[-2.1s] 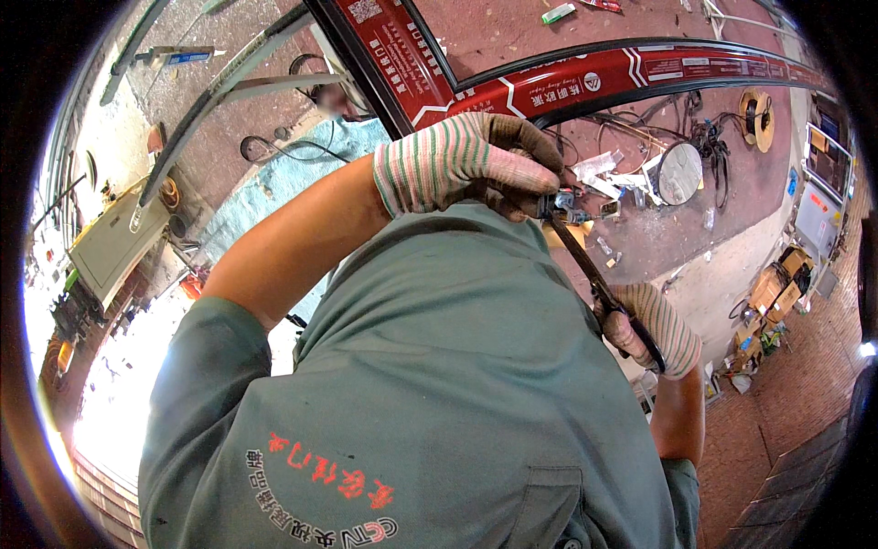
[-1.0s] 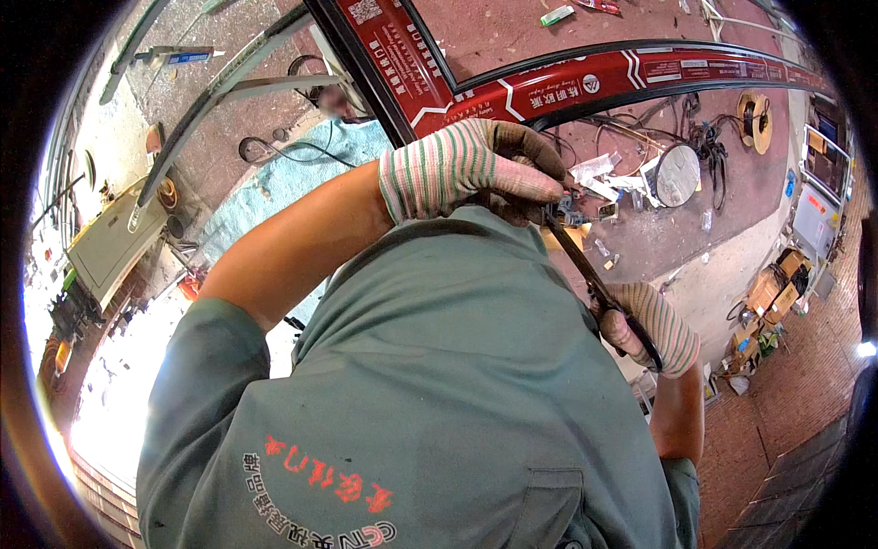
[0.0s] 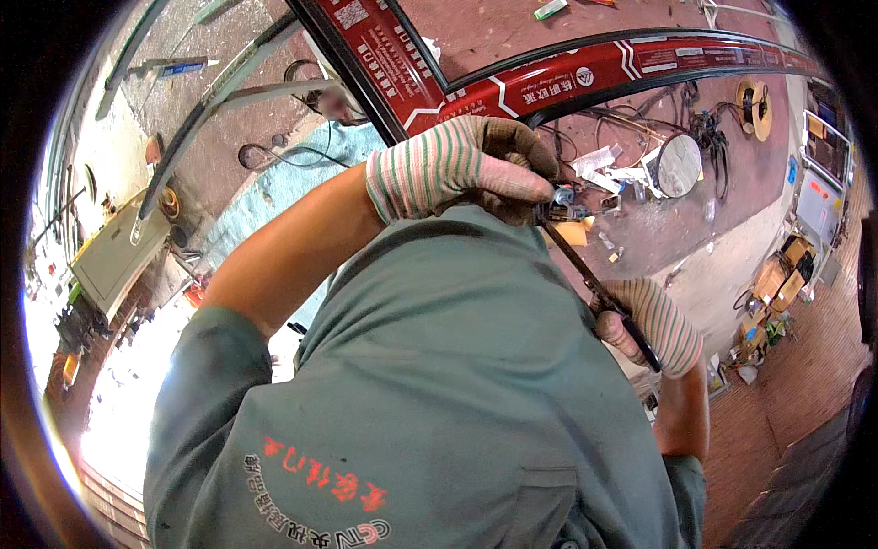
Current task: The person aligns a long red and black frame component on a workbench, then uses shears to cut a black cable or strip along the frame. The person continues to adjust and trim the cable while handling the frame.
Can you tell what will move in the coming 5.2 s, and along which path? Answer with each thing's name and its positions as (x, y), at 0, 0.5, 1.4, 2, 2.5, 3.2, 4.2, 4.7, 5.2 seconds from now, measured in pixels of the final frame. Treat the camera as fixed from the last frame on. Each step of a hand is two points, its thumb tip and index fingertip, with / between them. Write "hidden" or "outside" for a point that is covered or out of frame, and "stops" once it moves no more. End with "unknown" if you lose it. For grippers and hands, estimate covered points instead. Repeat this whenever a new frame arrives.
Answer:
black-handled shears: (598, 288) (584, 290) (591, 294) (591, 293) (590, 294) (591, 292) (610, 279) (480, 202) (410, 255)
black rubber seal strip: (539, 210) (531, 216) (532, 221) (534, 218) (536, 218) (537, 215) (509, 186) (484, 178) (471, 165)
left hand: (547, 192)/(551, 175) (536, 201)/(543, 178) (538, 206)/(549, 184) (538, 206)/(549, 182) (545, 205)/(552, 182) (545, 199)/(550, 173) (519, 209)/(524, 162) (455, 236)/(469, 207) (369, 246)/(401, 235)
right hand: (588, 322)/(607, 319) (569, 324)/(607, 312) (582, 326)/(599, 317) (577, 323)/(604, 324) (578, 331)/(598, 323) (584, 325)/(605, 326) (594, 305)/(607, 294) (488, 238)/(508, 206) (469, 177)/(465, 165)

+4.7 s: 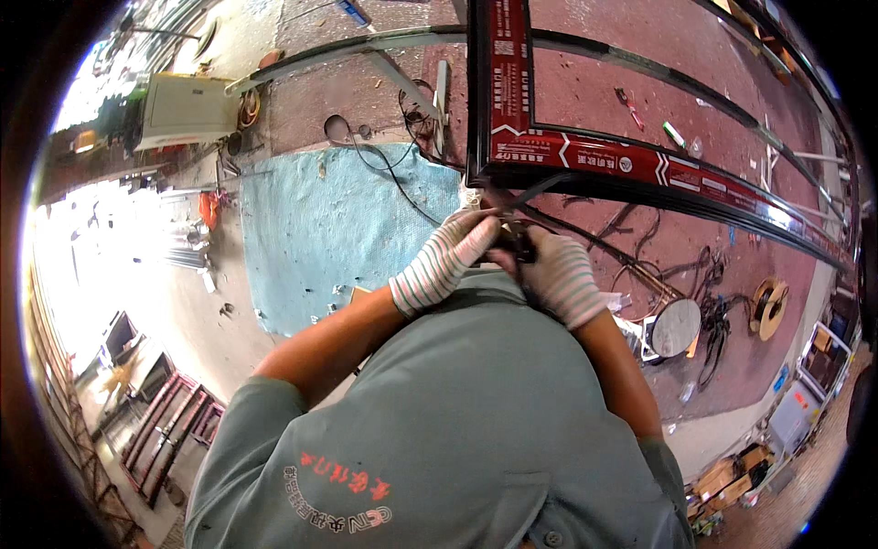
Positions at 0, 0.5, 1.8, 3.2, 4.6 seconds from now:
black-handled shears: (510, 226) (431, 242) (430, 244) (429, 243) (417, 241)
black rubber seal strip: (528, 195) (525, 180) (516, 177) (524, 172) (532, 176)
left hand: (488, 218)/(503, 218) (407, 213)/(434, 223) (407, 217)/(430, 226) (404, 217)/(427, 228) (394, 215)/(416, 225)
right hand: (502, 256)/(529, 244) (517, 192)/(521, 176) (502, 175)/(507, 165) (511, 164)/(517, 118) (525, 174)/(544, 106)

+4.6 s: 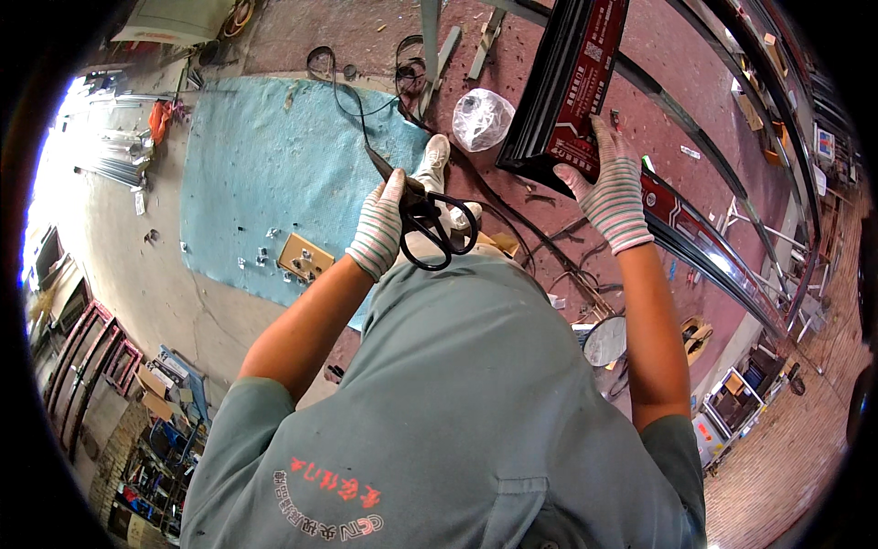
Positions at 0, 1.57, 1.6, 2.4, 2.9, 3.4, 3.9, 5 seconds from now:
black-handled shears: (414, 205) (421, 210) (423, 210) (560, 233) (588, 212) (588, 185) (589, 195) (657, 231)
black rubber seal strip: (560, 176) (588, 189) (587, 189) (587, 193) (626, 179) (606, 145) (600, 145) (618, 165)
left hand: (397, 168)/(416, 186) (414, 175)/(428, 195) (417, 175)/(431, 196) (583, 212)/(592, 207) (604, 195)/(622, 178) (603, 157)/(611, 165) (604, 164)/(612, 159) (611, 167)/(614, 170)
right hand: (554, 172)/(597, 117) (589, 187)/(595, 166) (590, 187)/(595, 167) (599, 181)/(605, 165) (596, 192)/(627, 149) (609, 174)/(613, 154) (620, 215)/(593, 211) (662, 244)/(641, 257)

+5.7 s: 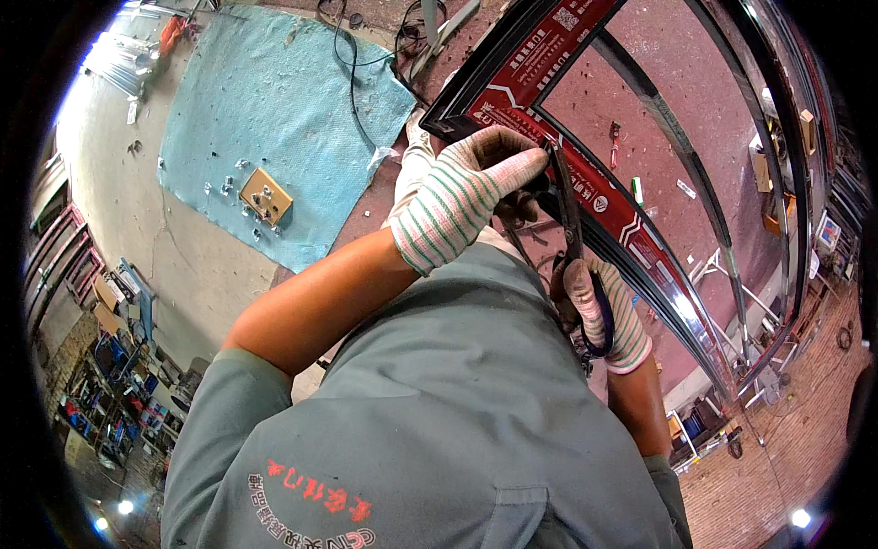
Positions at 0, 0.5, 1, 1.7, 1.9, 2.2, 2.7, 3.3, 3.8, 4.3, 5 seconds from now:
black-handled shears: (575, 253) (576, 256) (577, 259) (572, 263) (568, 262) (565, 260) (566, 260) (565, 263) (576, 257) (523, 251) (305, 199)
black rubber seal strip: (546, 154) (551, 158) (550, 162) (548, 172) (543, 171) (544, 170) (544, 169) (546, 173) (538, 183) (484, 156) (475, 145)
left hand: (539, 154)/(539, 159) (540, 156)/(541, 159) (546, 163)/(543, 165) (543, 166)/(542, 173) (539, 165)/(538, 172) (538, 165)/(536, 171) (536, 164)/(538, 170) (542, 169)/(540, 173) (535, 165)/(534, 168) (452, 201)/(472, 208) (280, 150)/(305, 179)
right hand: (558, 267)/(555, 287) (565, 267)/(563, 298) (567, 274)/(564, 299) (551, 280)/(554, 299) (551, 282)/(555, 297) (549, 281)/(550, 294) (540, 280)/(543, 291) (548, 278)/(548, 288) (569, 269)/(552, 292) (489, 271)/(526, 263) (473, 143)/(487, 137)

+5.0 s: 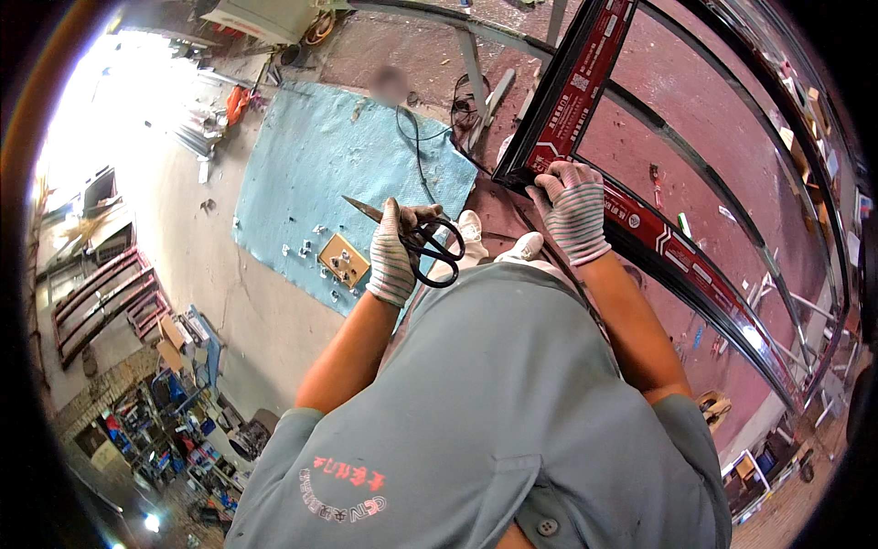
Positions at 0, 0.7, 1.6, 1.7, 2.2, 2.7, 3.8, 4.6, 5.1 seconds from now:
black-handled shears: (409, 236) (344, 229) (345, 236) (345, 236) (347, 232) (349, 238) (353, 232) (351, 235) (349, 239)
left hand: (387, 198)/(409, 221) (326, 200)/(339, 216) (325, 208)/(339, 224) (327, 209)/(341, 222) (327, 203)/(341, 219) (328, 210)/(341, 226) (336, 203)/(348, 220) (333, 206)/(344, 222) (330, 212)/(342, 227)
right hand: (533, 190)/(543, 183) (541, 195)/(550, 183) (538, 182)/(547, 175) (539, 184)/(548, 176) (546, 175)/(547, 165) (539, 174)/(588, 139) (546, 181)/(590, 137) (551, 185)/(592, 141) (563, 190)/(599, 149)

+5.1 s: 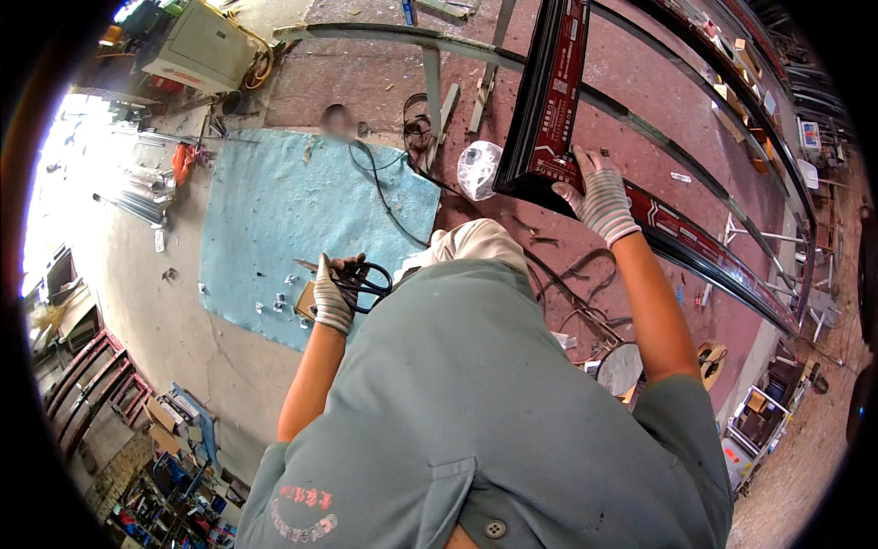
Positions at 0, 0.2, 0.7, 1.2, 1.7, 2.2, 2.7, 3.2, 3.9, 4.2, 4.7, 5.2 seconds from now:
black-handled shears: (346, 279) (345, 279) (346, 278) (344, 277) (345, 273) (354, 264) (354, 261) (346, 277) (290, 273) (266, 221) (230, 89) (259, 88)
left hand: (320, 253)/(337, 267) (319, 254)/(336, 268) (320, 253)/(337, 267) (319, 251)/(336, 266) (319, 247)/(336, 262) (329, 235)/(346, 250) (328, 231)/(344, 249) (319, 250)/(337, 263) (262, 254)/(279, 261) (242, 202)/(256, 212) (228, 62)/(228, 87) (283, 81)/(275, 90)
right hand: (555, 188)/(578, 144) (568, 191)/(591, 149) (575, 195)/(598, 153) (584, 199)/(605, 158) (608, 210)/(624, 171) (585, 202)/(607, 162) (573, 196)/(606, 159) (633, 219)/(654, 196) (230, 179)/(178, 172) (265, 84)/(261, 88) (269, 77)/(276, 79) (330, 157)/(339, 161)

